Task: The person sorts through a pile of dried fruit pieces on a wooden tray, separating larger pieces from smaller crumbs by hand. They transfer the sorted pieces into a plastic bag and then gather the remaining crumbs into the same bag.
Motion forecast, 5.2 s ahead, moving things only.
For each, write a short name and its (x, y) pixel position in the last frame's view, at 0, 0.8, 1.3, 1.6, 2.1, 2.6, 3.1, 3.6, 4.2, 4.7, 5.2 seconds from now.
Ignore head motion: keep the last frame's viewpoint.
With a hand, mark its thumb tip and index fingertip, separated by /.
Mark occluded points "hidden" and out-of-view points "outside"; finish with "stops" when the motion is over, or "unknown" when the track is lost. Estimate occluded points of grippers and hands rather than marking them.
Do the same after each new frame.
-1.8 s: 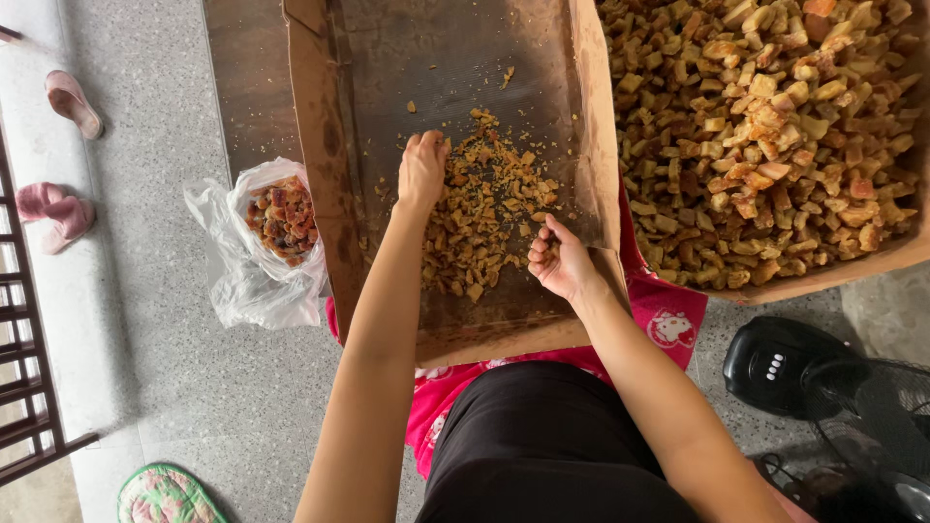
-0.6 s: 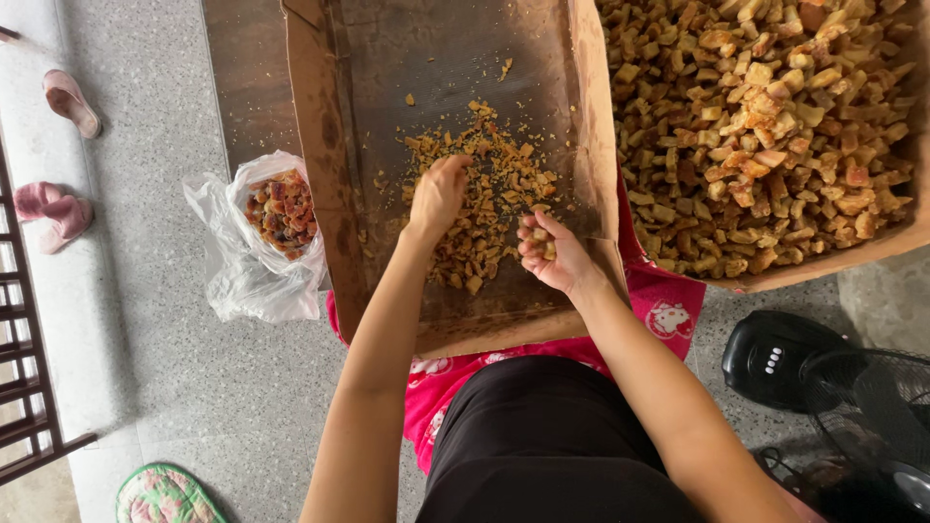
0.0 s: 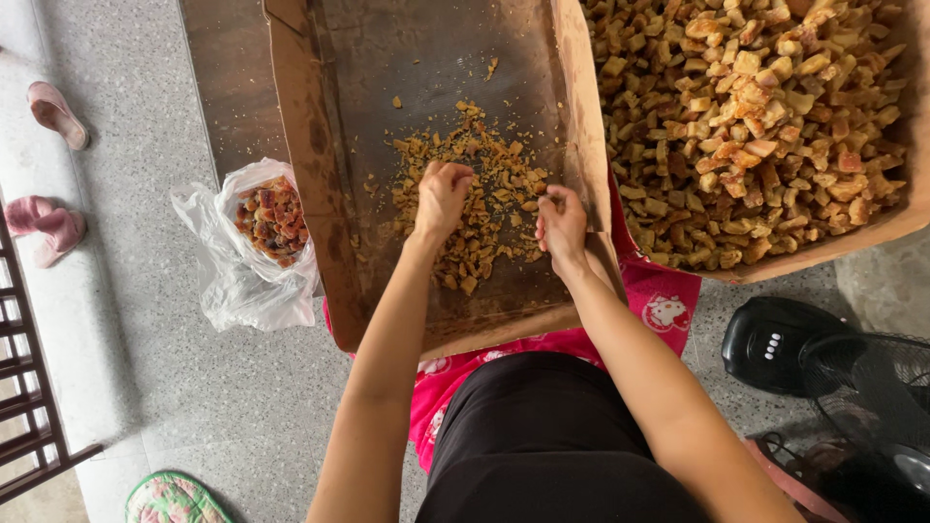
handful of dried fruit pieces: (535, 230) (544, 217) (538, 231) (533, 231) (526, 242) (536, 235) (538, 235) (541, 233) (527, 236) (517, 238) (503, 238)
left hand: (464, 178)/(467, 174) (479, 198)/(493, 189) (467, 207)/(464, 202) (455, 207)/(475, 200) (481, 228)/(482, 205) (394, 209)/(394, 196) (419, 217)/(413, 207) (438, 230)/(417, 217) (411, 233)/(413, 222) (504, 241)/(504, 221) (460, 213)/(465, 197)
right hand: (542, 203)/(545, 191) (544, 194)/(537, 203) (543, 202)/(535, 211) (539, 206)/(528, 212) (533, 210)/(518, 214) (538, 206)/(531, 210) (546, 203)/(532, 207) (545, 206)/(536, 207) (546, 203)/(522, 206) (532, 196)/(499, 202) (519, 205)/(498, 209)

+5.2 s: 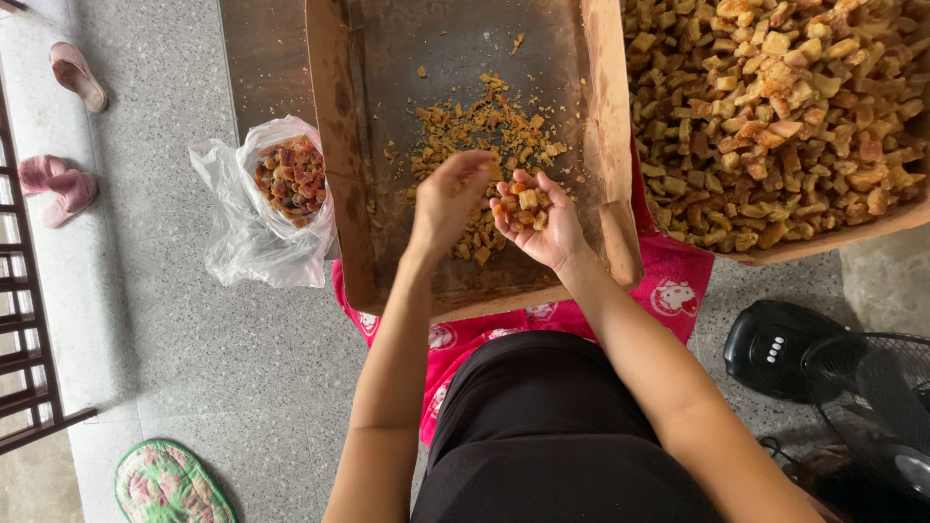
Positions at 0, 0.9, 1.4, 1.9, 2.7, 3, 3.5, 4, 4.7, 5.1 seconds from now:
handful of dried fruit pieces: hidden hidden hidden hidden hidden (526, 213) (526, 202) (543, 204) (539, 209) (538, 210)
left hand: (484, 173)/(490, 158) (449, 224)/(451, 208) (463, 211)/(458, 201) (452, 209)/(459, 204) (471, 246)/(483, 228) (460, 240)/(459, 221) (526, 208)/(530, 186) (434, 228)/(432, 211) (433, 232)/(429, 210) (428, 231)/(432, 217)
right hand: (542, 174)/(520, 177) (802, 60)/(832, 32) (494, 245)/(506, 224) (524, 241)/(511, 225) (523, 248)/(510, 227) (524, 204)/(509, 195) (549, 171)/(511, 175) (565, 170)/(541, 181) (562, 175)/(538, 176) (561, 178)/(536, 176)

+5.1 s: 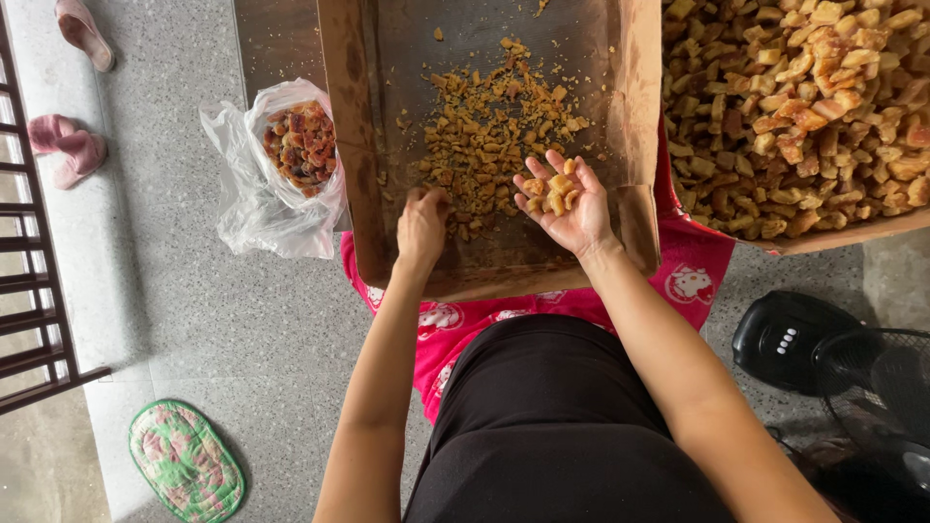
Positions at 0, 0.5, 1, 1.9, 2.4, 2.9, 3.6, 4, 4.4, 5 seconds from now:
handful of dried fruit pieces: (554, 192) (545, 194) (562, 189) (566, 185) (562, 182) (557, 187) (563, 184) (553, 187) (560, 187) (838, 65)
left hand: (437, 211)/(442, 197) (517, 199)/(530, 170) (470, 234)/(461, 205) (480, 224)/(481, 193) (482, 218)/(486, 208) (443, 171)/(454, 163) (463, 194)/(455, 177) (499, 172)/(500, 163) (440, 170)/(440, 151) (427, 195)/(416, 179)
right hand: (579, 159)/(553, 156) (573, 159)/(543, 159) (589, 154)/(562, 163) (592, 151)/(565, 154) (591, 152)/(566, 149) (580, 152)/(556, 156) (589, 156)/(561, 150) (583, 158)/(559, 152) (579, 152)/(563, 152) (866, 11)/(868, 6)

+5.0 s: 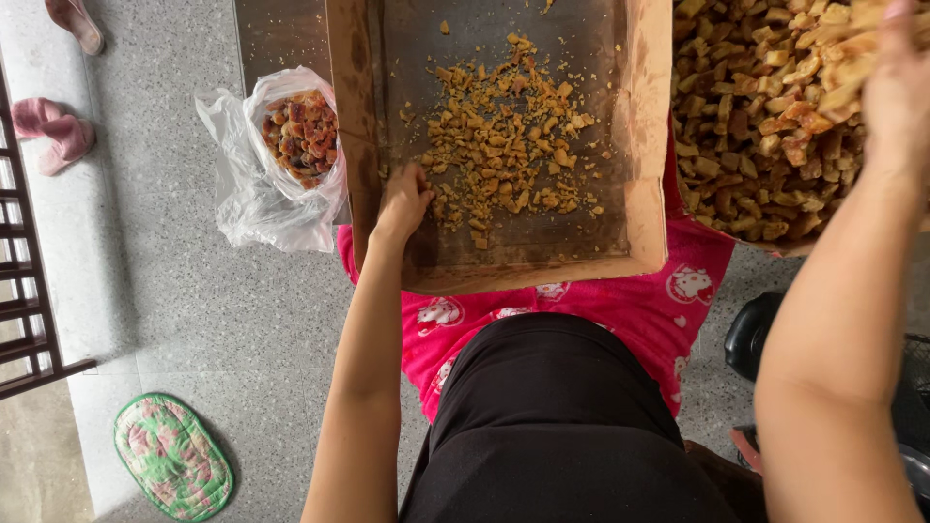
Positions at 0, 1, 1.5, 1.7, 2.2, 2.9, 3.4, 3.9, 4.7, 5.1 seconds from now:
handful of dried fruit pieces: hidden hidden hidden (531, 169) (529, 169) (525, 170) hidden hidden (555, 152) (583, 170)
left hand: (430, 193)/(420, 177) (469, 157)/(476, 155) (472, 196)/(477, 195) (465, 194)/(471, 196) (488, 177)/(494, 159) (473, 175)/(488, 171) (447, 183)/(444, 173) (442, 173)/(439, 167) (474, 163)/(472, 163) (482, 174)/(476, 165)
right hand: (881, 16)/(882, 10) (543, 166)/(538, 159) (524, 175)/(522, 171) (540, 165)/(531, 159) (531, 168)/(538, 152) (536, 147)/(519, 153) (564, 155)/(566, 143) (528, 147)/(525, 147) (551, 138)/(549, 141) (576, 143)/(576, 139)

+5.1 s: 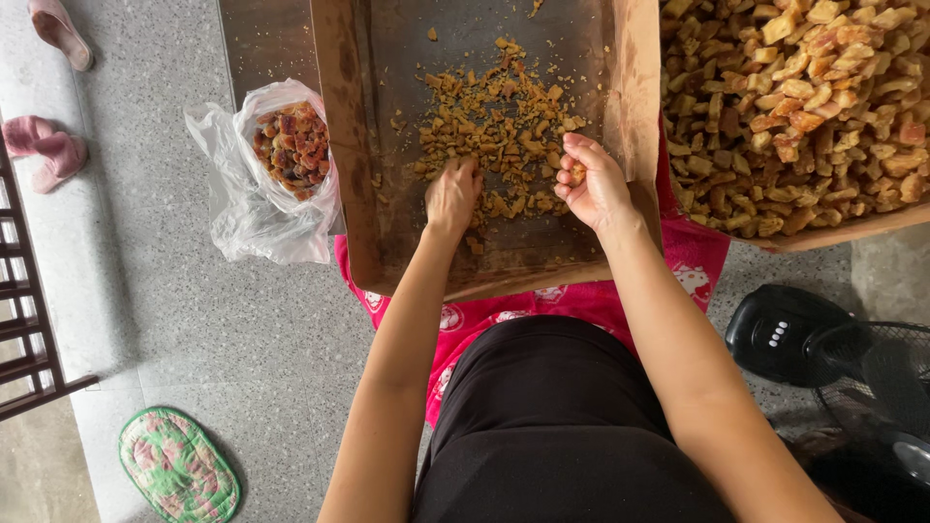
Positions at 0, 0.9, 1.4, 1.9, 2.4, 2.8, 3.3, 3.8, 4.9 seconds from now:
handful of dried fruit pieces: (575, 171) (545, 177) (582, 180) (564, 181) (555, 183) (544, 187) (523, 201) (533, 201) hidden
left hand: (475, 177)/(469, 168) (513, 170)/(521, 155) (465, 229)/(468, 219) (480, 202)/(476, 195) (439, 191)/(439, 177) (445, 194)/(452, 190) (483, 186)/(495, 185) (521, 182)/(532, 176) (518, 205)/(514, 180)
right hand: (568, 144)/(567, 140) (553, 134)/(537, 153) (589, 141)/(582, 150) (578, 145)/(566, 154) (562, 148)/(546, 157) (566, 148)/(537, 160) (552, 160)/(512, 174) (556, 157)/(516, 175) (549, 207)/(541, 191)

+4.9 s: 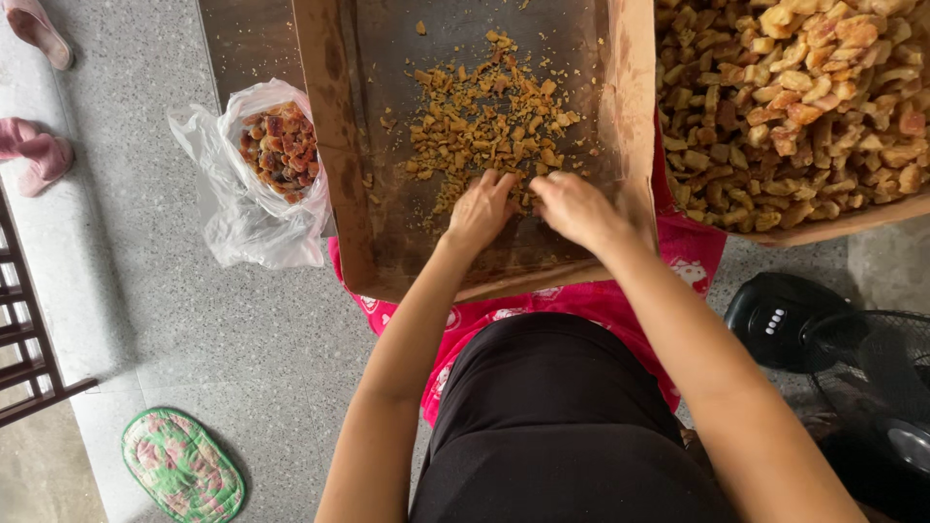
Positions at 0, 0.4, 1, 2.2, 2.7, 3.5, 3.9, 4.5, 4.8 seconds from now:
handful of dried fruit pieces: hidden (540, 191) (581, 186) (561, 171) (560, 177) (564, 190) hidden hidden hidden
left hand: (511, 206)/(508, 180) (491, 193)/(497, 186) (513, 160)/(507, 142) (521, 202)/(505, 160) (486, 114)/(485, 114) (538, 183)/(543, 164) (421, 121)/(427, 115) (494, 165)/(496, 162) (437, 147)/(437, 137)
right hand: (544, 208)/(534, 191) (552, 185)/(542, 180) (583, 160)/(575, 163) (566, 167)/(561, 165) (563, 180)/(559, 170) (571, 160)/(556, 169) (772, 82)/(791, 60) (514, 180)/(510, 154) (655, 125)/(661, 116)

